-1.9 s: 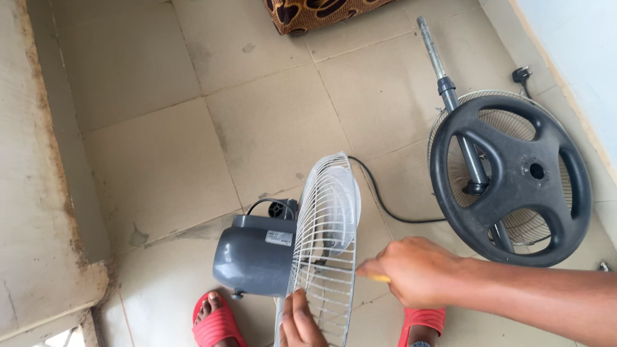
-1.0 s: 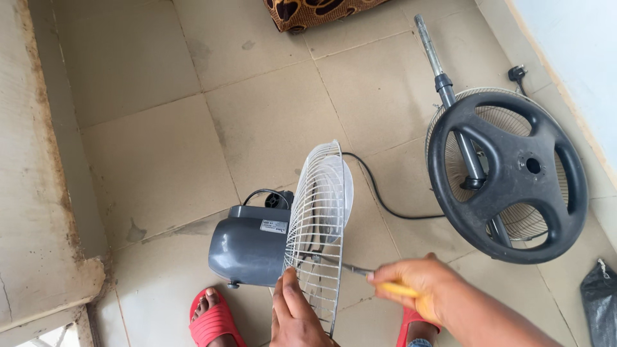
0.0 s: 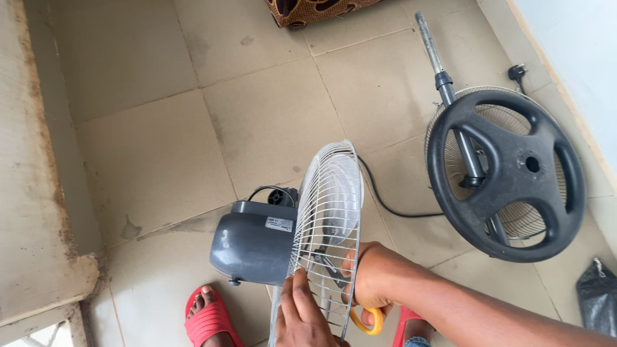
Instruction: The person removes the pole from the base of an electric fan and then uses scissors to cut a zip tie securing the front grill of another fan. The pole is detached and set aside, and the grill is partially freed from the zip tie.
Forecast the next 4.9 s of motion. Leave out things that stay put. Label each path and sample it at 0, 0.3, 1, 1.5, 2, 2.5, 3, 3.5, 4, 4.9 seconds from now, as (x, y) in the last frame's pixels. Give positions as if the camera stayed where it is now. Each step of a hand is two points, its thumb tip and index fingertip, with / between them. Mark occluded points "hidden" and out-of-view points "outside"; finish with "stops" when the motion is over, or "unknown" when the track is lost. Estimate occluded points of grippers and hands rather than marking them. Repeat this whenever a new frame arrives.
gray fan head with white wire grill: (296, 243) (290, 250) (272, 238) (271, 235) (307, 234) (297, 235) (295, 235) (293, 236) (308, 242) (308, 244)
yellow-handled scissors: (351, 289) (365, 301) (356, 280) (354, 270) (369, 290) (363, 281) (360, 282) (354, 277) (367, 274) (376, 254)
left hand: (323, 310)/(293, 273) (297, 302)/(284, 277) (319, 297)/(259, 237) (314, 300)/(258, 237) (348, 300)/(309, 249) (289, 293)/(286, 267) (285, 304)/(283, 266) (307, 301)/(288, 262) (311, 291)/(306, 271) (312, 298)/(306, 285)
right hand: (357, 307)/(348, 286) (381, 313)/(365, 297) (374, 297)/(357, 280) (362, 284)/(351, 258) (364, 294)/(363, 288) (368, 293)/(361, 276) (366, 295)/(357, 277) (363, 292)/(349, 278) (374, 283)/(360, 267) (386, 235)/(380, 226)

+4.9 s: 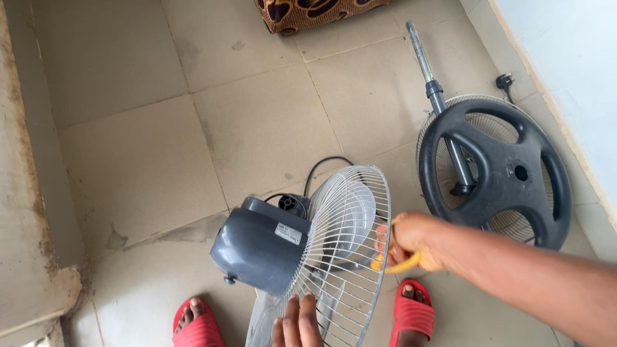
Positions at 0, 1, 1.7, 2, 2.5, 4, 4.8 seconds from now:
gray fan head with white wire grill: (307, 253) (303, 247) (314, 247) (313, 247) (323, 250) (296, 249) (286, 257)
yellow-handled scissors: (376, 262) (366, 243) (377, 260) (378, 263) (380, 274) (365, 275) (356, 293)
left hand: (311, 308)/(305, 294) (303, 311)/(299, 275) (307, 312)/(304, 274) (315, 313)/(305, 272) (331, 330)/(308, 276) (253, 335)/(271, 270) (266, 323)/(261, 306)
right hand: (386, 243)/(380, 234) (376, 249)/(362, 239) (405, 266)/(378, 246) (372, 247)/(374, 255) (382, 252)/(378, 260) (368, 264)/(359, 264) (380, 281)/(364, 284)

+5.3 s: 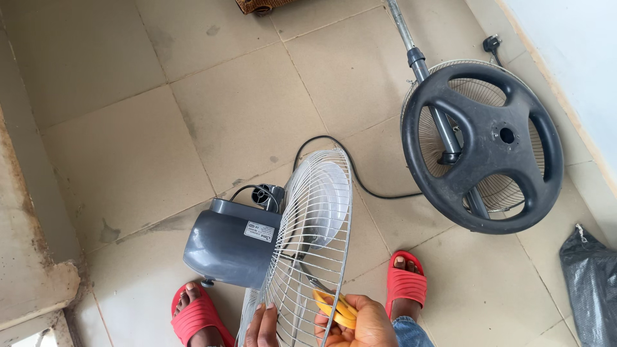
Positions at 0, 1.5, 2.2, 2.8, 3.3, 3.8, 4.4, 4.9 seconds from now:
gray fan head with white wire grill: (278, 246) (280, 253) (275, 246) (271, 239) (267, 238) (260, 233) stops
yellow-handled scissors: (326, 298) (322, 284) (339, 263) (329, 256) (327, 274) (319, 265) (322, 255) (323, 251)
left hand: (271, 318)/(269, 309) (295, 316)/(279, 258) (275, 310)/(273, 257) (266, 321)/(264, 247) (255, 321)/(259, 252) (254, 334)/(251, 245) (242, 334)/(256, 241) (259, 326)/(259, 243)
right hand: (348, 298)/(324, 299) (345, 271)/(340, 275) (345, 269)/(327, 261) (342, 274)/(345, 260) (344, 280)/(333, 276) (326, 276)/(330, 263) (326, 259)/(334, 261) (327, 260)/(332, 257)

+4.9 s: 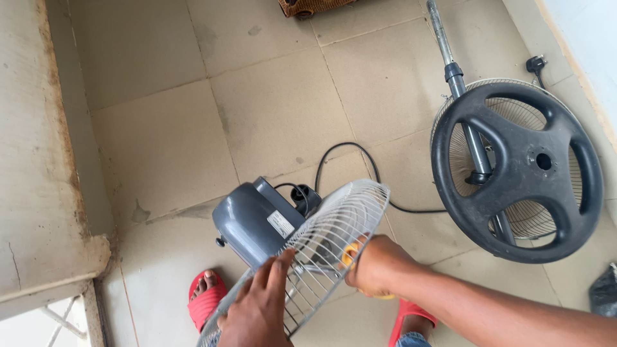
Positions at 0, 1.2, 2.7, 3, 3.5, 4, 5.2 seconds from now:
gray fan head with white wire grill: (292, 241) (289, 230) (283, 237) (283, 236) (285, 234) (286, 236) (276, 216)
yellow-handled scissors: (347, 265) (342, 247) (355, 248) (352, 249) (352, 246) (349, 245) (333, 264)
left hand: (281, 330)/(288, 249) (258, 320)/(277, 236) (253, 325)/(275, 241) (260, 329)/(277, 242) (269, 330)/(282, 240) (288, 318)/(288, 245) (245, 294)/(260, 217)
right hand: (350, 275)/(355, 272) (365, 260)/(353, 249) (352, 248)/(357, 234) (349, 249)/(334, 256) (351, 249)/(356, 229) (343, 257)/(346, 228) (335, 274)/(335, 257)

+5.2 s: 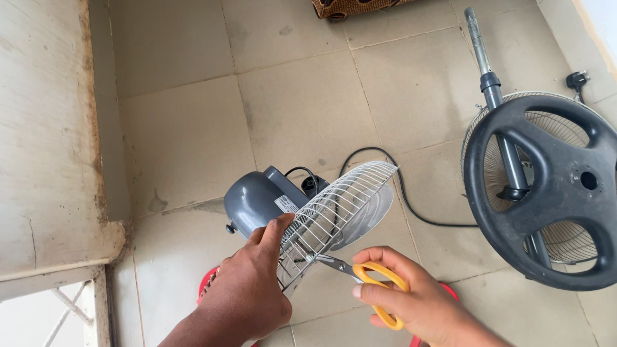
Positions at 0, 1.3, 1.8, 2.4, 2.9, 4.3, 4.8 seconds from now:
yellow-handled scissors: (359, 276) (393, 236) (372, 301) (375, 299) (381, 300) (383, 290) (379, 294)
left hand: (266, 300)/(285, 218) (285, 304)/(302, 218) (276, 293)/(288, 211) (276, 295)/(289, 213) (278, 300)/(291, 218) (290, 304)/(300, 221) (286, 302)/(300, 221)
right hand: (361, 286)/(360, 268) (342, 251)/(333, 239) (349, 275)/(342, 266) (350, 282)/(338, 255) (354, 278)/(333, 254) (382, 303)/(354, 262) (364, 284)/(353, 262)

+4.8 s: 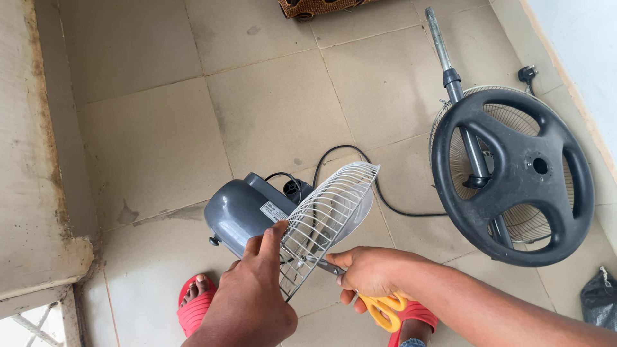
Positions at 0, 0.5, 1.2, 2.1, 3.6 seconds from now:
gray fan head with white wire grill: (287, 224) (288, 223) (287, 224) (292, 228) (300, 233)
yellow-handled scissors: (358, 287) (360, 286) (359, 272) (371, 286) (339, 293)
left hand: (267, 306)/(277, 223) (268, 309)/(279, 224) (272, 316)/(288, 231) (270, 324)/(288, 236) (275, 328)/(296, 240)
right hand: (343, 280)/(332, 258) (345, 281)/(334, 262) (338, 272)/(320, 258) (341, 282)/(320, 261) (332, 266)/(325, 290)

